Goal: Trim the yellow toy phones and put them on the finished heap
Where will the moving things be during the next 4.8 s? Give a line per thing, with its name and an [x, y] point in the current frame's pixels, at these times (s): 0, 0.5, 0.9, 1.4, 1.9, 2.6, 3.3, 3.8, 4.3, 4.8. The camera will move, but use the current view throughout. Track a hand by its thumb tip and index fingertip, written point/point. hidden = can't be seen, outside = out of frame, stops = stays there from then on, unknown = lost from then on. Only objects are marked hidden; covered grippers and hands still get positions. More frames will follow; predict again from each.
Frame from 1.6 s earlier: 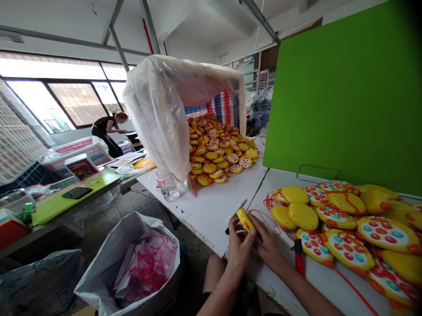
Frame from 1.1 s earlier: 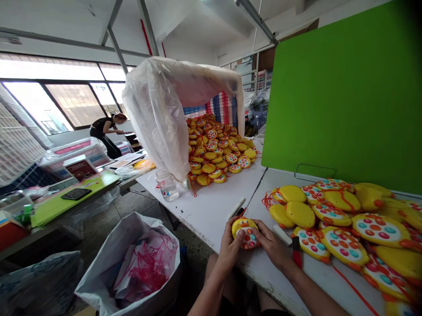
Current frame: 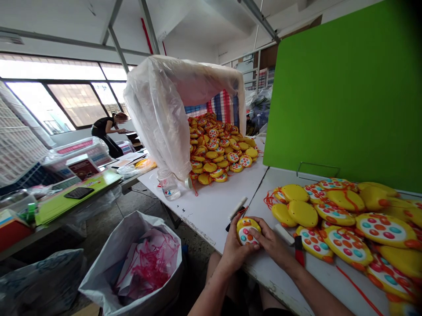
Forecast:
yellow toy phone: [249, 232] [247, 231] [248, 231] [249, 232] [247, 234] [329, 193] [347, 201] stops
yellow toy phone: hidden hidden hidden hidden hidden hidden hidden [205, 177] [212, 182] [215, 193]
left hand: [261, 247]/[242, 214] [250, 235]/[241, 216] [256, 241]/[241, 213] [260, 247]/[240, 215] [242, 230]/[240, 215] [219, 202]/[218, 190] [210, 187]/[205, 179] [211, 181]/[208, 177] [212, 184]/[210, 181] [215, 192]/[214, 189]
right hand: [251, 228]/[247, 220] [251, 230]/[246, 216] [255, 227]/[247, 216] [253, 228]/[246, 219] [251, 232]/[245, 218] [299, 199]/[287, 195] [241, 231]/[238, 230] [241, 232]/[237, 232] [242, 232]/[238, 227] [243, 230]/[240, 223]

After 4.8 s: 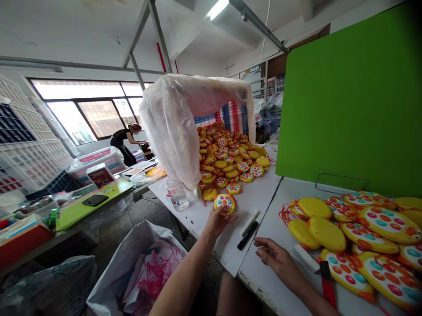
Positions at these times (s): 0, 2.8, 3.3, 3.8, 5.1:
yellow toy phone: [225, 205] [262, 250] stops
left hand: [225, 204]/[224, 200] [261, 246]/[256, 231] [279, 271]/[252, 226] [263, 247]/[246, 221] [256, 241]/[250, 226]
right hand: [258, 249]/[253, 241] [272, 242]/[260, 231] [266, 244]/[260, 230] [272, 242]/[261, 228] [266, 245]/[261, 231]

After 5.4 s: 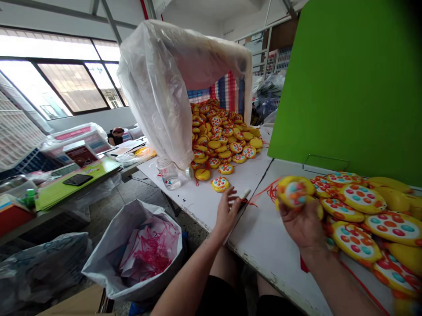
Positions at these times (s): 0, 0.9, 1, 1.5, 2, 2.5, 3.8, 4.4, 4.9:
yellow toy phone: [294, 191] [328, 183] stops
yellow toy phone: [220, 184] [254, 210] [250, 214] [259, 231] [253, 218] [252, 219] [276, 191] [330, 196] [330, 196]
left hand: [238, 198]/[234, 187] [259, 222]/[247, 196] [257, 226]/[242, 201] [256, 222]/[250, 205] [258, 226]/[244, 201] [252, 220]/[245, 202] [243, 211]/[241, 205] [236, 200]/[234, 194] [204, 175]/[203, 168]
right hand: [307, 203]/[289, 189] [258, 219]/[248, 208] [255, 221]/[248, 209] [264, 210]/[260, 206] [263, 211]/[254, 204] [258, 216]/[253, 202] [294, 199]/[279, 199] [244, 205]/[240, 202] [240, 210]/[235, 209]

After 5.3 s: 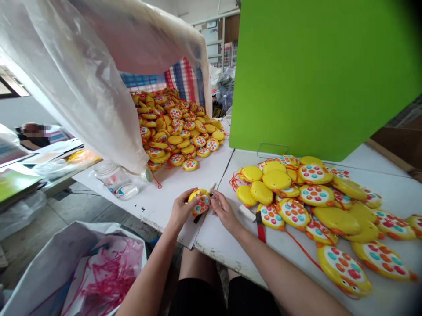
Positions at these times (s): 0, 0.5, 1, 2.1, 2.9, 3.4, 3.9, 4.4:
yellow toy phone: [199, 201] [206, 209] [207, 206] [205, 202] [205, 204] [204, 207] [291, 161] [308, 160]
left hand: [199, 196]/[196, 189] [201, 204]/[200, 194] [213, 212]/[198, 192] [205, 208]/[195, 190] [210, 217]/[195, 190] [189, 201]/[197, 200] [198, 204]/[198, 198] [199, 172]/[193, 162]
right hand: [212, 201]/[210, 191] [211, 201]/[209, 203] [213, 200]/[210, 192] [208, 209]/[206, 192] [209, 208]/[206, 195] [209, 206]/[207, 209] [227, 192]/[222, 185] [203, 212]/[200, 211]

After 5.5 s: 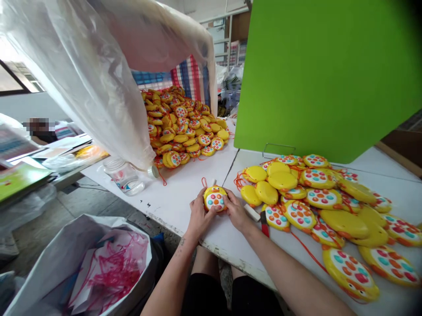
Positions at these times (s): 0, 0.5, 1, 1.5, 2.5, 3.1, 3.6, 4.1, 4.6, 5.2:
yellow toy phone: [215, 199] [212, 201] [215, 202] [250, 174] hidden hidden hidden hidden hidden hidden
yellow toy phone: [172, 159] [172, 159] [172, 159] [172, 159] [218, 201] [218, 201] [213, 205] stops
left hand: [216, 204]/[207, 189] [209, 199]/[207, 192] [220, 208]/[207, 188] [189, 180]/[181, 174] [211, 201]/[210, 197] [213, 203]/[209, 191] [211, 202]/[208, 194] [220, 209]/[206, 190] [211, 205]/[208, 195] [221, 211]/[206, 189]

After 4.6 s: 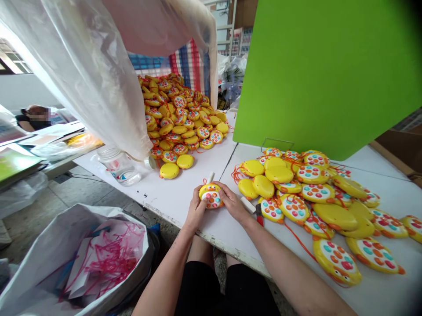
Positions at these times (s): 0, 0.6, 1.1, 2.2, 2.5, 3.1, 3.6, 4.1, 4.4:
yellow toy phone: [211, 196] [212, 194] [210, 193] [212, 196] [214, 193] [239, 244] [243, 249] stops
red and black utility knife: [260, 215] [260, 215] [260, 215] [260, 215] [260, 215] [264, 221] [253, 243] stops
left hand: [209, 197]/[206, 187] [218, 203]/[204, 181] [207, 198]/[203, 182] [197, 190]/[204, 187] [203, 191]/[204, 186] [238, 238]/[232, 226] [244, 253]/[235, 225] [242, 248]/[235, 224] [243, 247]/[236, 225]
right hand: [219, 190]/[213, 183] [218, 191]/[215, 179] [212, 200]/[210, 191] [220, 188]/[214, 196] [221, 187]/[214, 192] [264, 223]/[263, 214] [264, 250]/[252, 239] [259, 244]/[247, 237] [259, 243]/[247, 240]

